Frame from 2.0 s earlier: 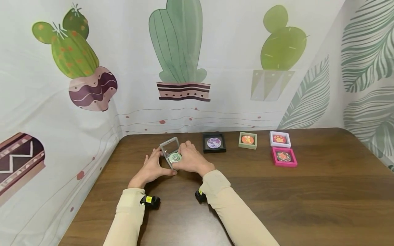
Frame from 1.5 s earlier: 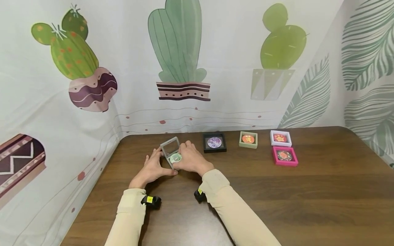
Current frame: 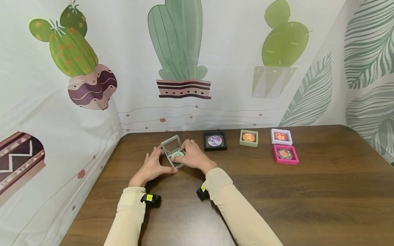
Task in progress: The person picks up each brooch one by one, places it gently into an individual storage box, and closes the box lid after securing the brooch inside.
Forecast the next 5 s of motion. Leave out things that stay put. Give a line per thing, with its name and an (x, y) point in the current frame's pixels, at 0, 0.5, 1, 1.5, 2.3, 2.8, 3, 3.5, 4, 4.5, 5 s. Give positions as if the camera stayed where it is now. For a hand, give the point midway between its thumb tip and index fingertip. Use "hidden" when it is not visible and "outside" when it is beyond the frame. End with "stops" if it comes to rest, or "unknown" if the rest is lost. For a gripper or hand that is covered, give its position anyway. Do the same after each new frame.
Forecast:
right hand: (174, 153) (174, 143) (176, 144) (176, 147) (177, 151) (177, 154) stops

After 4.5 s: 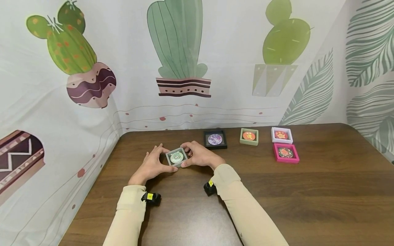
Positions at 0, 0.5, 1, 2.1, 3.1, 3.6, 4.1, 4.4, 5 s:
gray hinged storage box: (177, 158) (176, 158) (180, 159) (208, 165) (234, 165) (247, 162) (251, 160) stops
round pale green brooch: (177, 157) (176, 157) (180, 159) (208, 164) (234, 164) (247, 161) (251, 159) stops
left hand: (169, 160) (169, 160) (173, 162) (198, 166) (223, 164) (236, 161) (239, 158) stops
right hand: (177, 156) (175, 154) (179, 156) (206, 162) (232, 162) (245, 160) (250, 158) stops

